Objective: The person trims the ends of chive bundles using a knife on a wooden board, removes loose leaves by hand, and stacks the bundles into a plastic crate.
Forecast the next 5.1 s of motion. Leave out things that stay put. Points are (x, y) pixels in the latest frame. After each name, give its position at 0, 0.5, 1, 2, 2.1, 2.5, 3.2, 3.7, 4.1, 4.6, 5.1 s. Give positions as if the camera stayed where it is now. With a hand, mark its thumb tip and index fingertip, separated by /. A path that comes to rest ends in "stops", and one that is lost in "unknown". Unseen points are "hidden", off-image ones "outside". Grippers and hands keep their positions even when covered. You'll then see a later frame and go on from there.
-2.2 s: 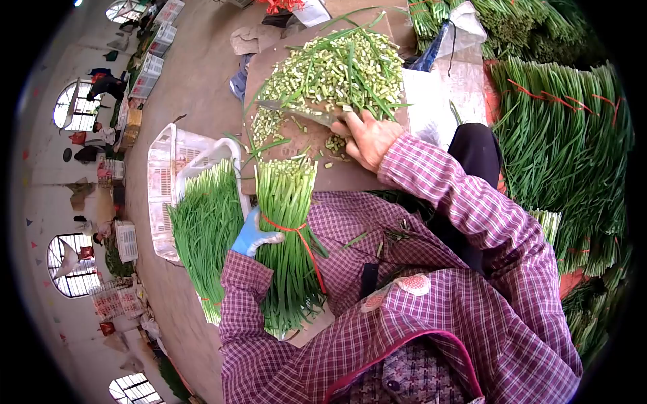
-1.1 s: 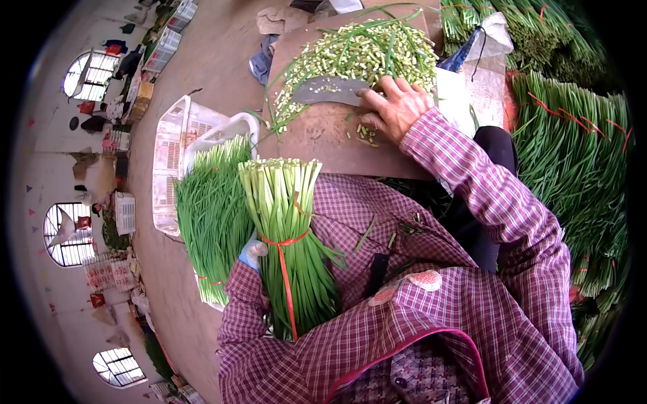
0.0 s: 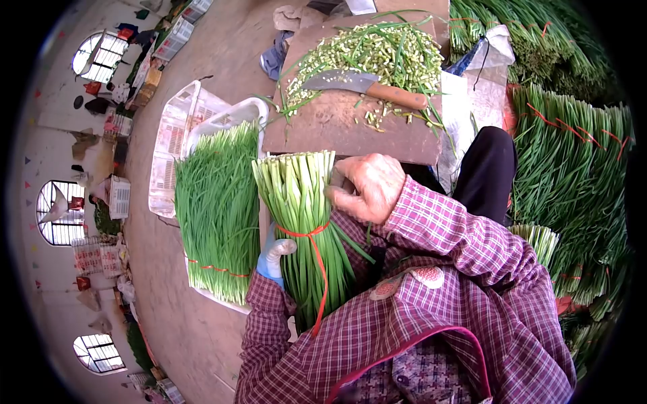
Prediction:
chive bundle tied with red band: (306, 242) (310, 242) (313, 248) (345, 284) (345, 285) (345, 282) (339, 286) (339, 289) (344, 297) (329, 276) (272, 114)
left hand: (284, 240)/(295, 220) (299, 239)/(292, 211) (315, 243)/(304, 209) (346, 289)/(353, 251) (346, 289)/(354, 250) (351, 280)/(358, 248) unknown
right hand: (335, 190)/(349, 181) (329, 185)/(335, 171) (325, 192)/(326, 184) (375, 254)/(372, 237) (377, 253)/(376, 237) (382, 231)/(388, 223) (375, 248)/(363, 244) (481, 62)/(475, 45) (365, 295)/(337, 242) (396, 283)/(359, 236) (361, 159)/(339, 143)

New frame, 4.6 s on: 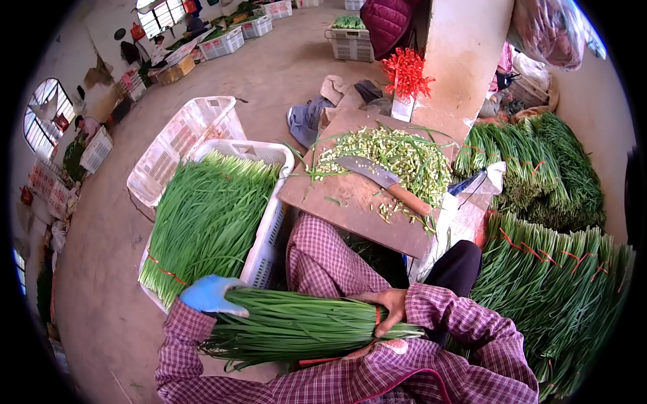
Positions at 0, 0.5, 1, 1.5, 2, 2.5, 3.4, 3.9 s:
chive bundle tied with red band: (308, 325) (316, 173) (244, 215) (279, 218) (260, 239) (273, 245) (261, 239) (253, 237)
left hand: (245, 314)/(246, 288) (227, 274)/(246, 265) (217, 223)/(236, 214) (181, 189)/(202, 177) (221, 277)/(248, 265) (230, 256)/(292, 222) (220, 246)/(248, 221) (211, 243)/(235, 217)
right hand: (376, 340)/(347, 298) (379, 238)/(356, 220) (293, 262)/(278, 244) (297, 219)/(281, 219) (288, 217)/(256, 228) (334, 231)/(328, 226) (335, 252)/(330, 249) (300, 264)/(301, 248)

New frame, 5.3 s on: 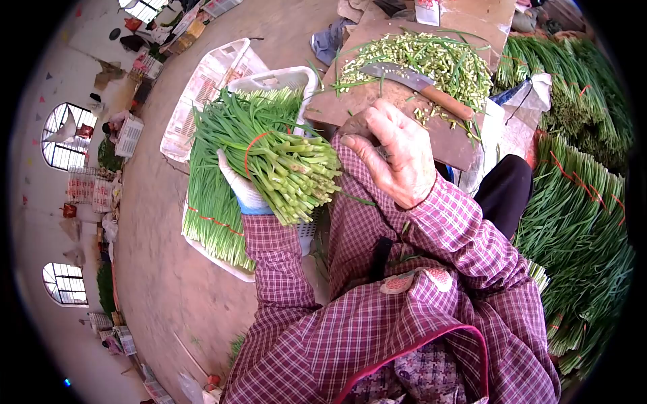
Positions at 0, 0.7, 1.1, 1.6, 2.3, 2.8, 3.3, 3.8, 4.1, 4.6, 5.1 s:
chive bundle tied with red band: (261, 151) (261, 122) (272, 106) (275, 96) (282, 97) (284, 95) (281, 99) (264, 119) (262, 121) (239, 132) (249, 128)
left hand: (220, 150)/(242, 126) (213, 127)/(240, 98) (213, 106)/(239, 80) (226, 94)/(256, 65) (229, 98)/(258, 69) (229, 100)/(258, 74) (222, 107)/(247, 77) (204, 129)/(224, 97) (203, 132)/(222, 92) (185, 155)/(200, 115) (193, 141)/(210, 104)
right hand: (348, 147)/(354, 134) (370, 178)/(350, 153) (381, 178)/(364, 158) (398, 173)/(387, 154) (391, 148)/(399, 133) (389, 139)/(389, 126) (386, 137)/(397, 126) (416, 131)/(421, 110) (362, 118)/(383, 109) (478, 73)/(486, 92) (374, 175)/(357, 140)

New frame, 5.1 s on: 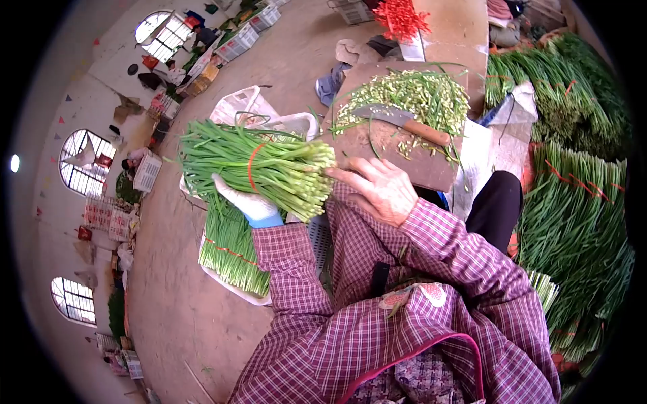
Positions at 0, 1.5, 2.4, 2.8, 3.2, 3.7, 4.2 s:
chive bundle tied with red band: (258, 167) (304, 166) (281, 163) (275, 168) (268, 156) (267, 149) (267, 160)
left hand: (214, 175)/(227, 147) (291, 184)/(302, 168) (280, 173)/(289, 160) (274, 173)/(276, 160) (272, 177)/(263, 165) (282, 179)/(272, 163) (267, 192)/(270, 175)
right hand: (357, 200)/(337, 172) (296, 149)/(299, 141) (312, 197)/(310, 183) (325, 224)/(337, 220) (313, 258)/(324, 246) (282, 170)/(295, 158) (298, 299)/(307, 295)

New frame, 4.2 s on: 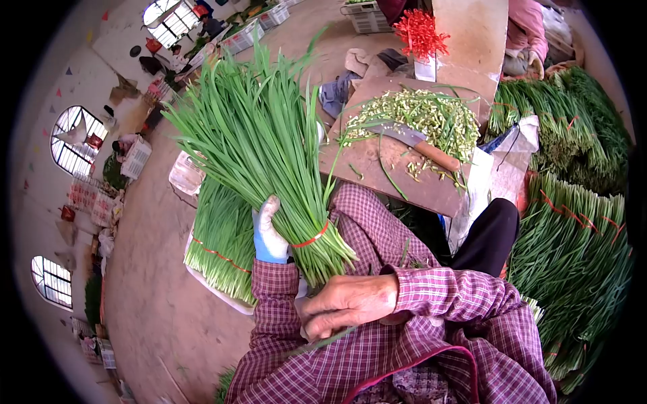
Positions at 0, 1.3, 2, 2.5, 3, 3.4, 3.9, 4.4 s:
chive bundle tied with red band: (275, 167) (283, 181) (293, 189) (305, 193) (315, 191) (321, 194) (327, 192) (347, 204)
left hand: (273, 202)/(276, 182) (275, 242)/(272, 223) (287, 244)/(284, 230) (294, 251)/(289, 236) (298, 251)/(293, 236) (304, 254)/(301, 241) (314, 253)/(309, 238) (325, 260)/(321, 242)
right hand: (312, 324)/(317, 318) (341, 186)/(333, 166) (366, 148)/(361, 130) (359, 110)/(368, 103) (397, 66)/(388, 72) (357, 118)/(365, 99) (403, 51)/(394, 63) (332, 89)/(337, 68)

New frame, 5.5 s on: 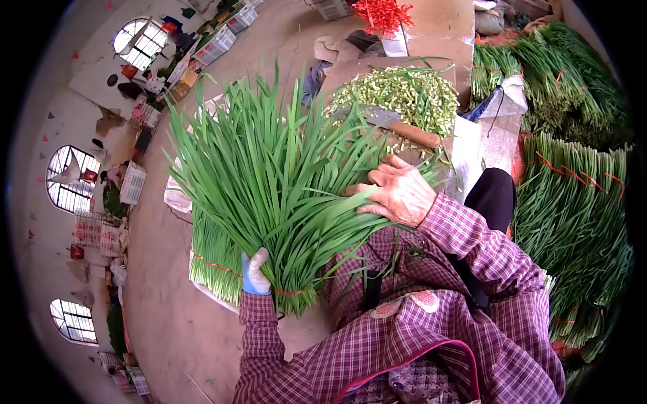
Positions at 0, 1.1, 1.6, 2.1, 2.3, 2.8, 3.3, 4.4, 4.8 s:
chive bundle tied with red band: (283, 197) (308, 162) (261, 148) (264, 150) (262, 146) (279, 156) (264, 156) (221, 209) (225, 165)
left hand: (262, 252)/(264, 243) (269, 230)/(301, 189) (257, 184)/(261, 166) (240, 193)/(254, 174) (244, 196)/(254, 173) (251, 189)/(261, 176) (222, 224)/(228, 193) (208, 229)/(201, 186) (143, 267)/(106, 229)
right hand: (359, 214)/(349, 189) (348, 193)/(327, 195) (291, 195)/(294, 157) (290, 178)/(293, 159) (287, 183)/(296, 156) (302, 159)/(307, 143) (302, 119)/(278, 125) (234, 230)/(224, 140) (226, 195)/(248, 115)

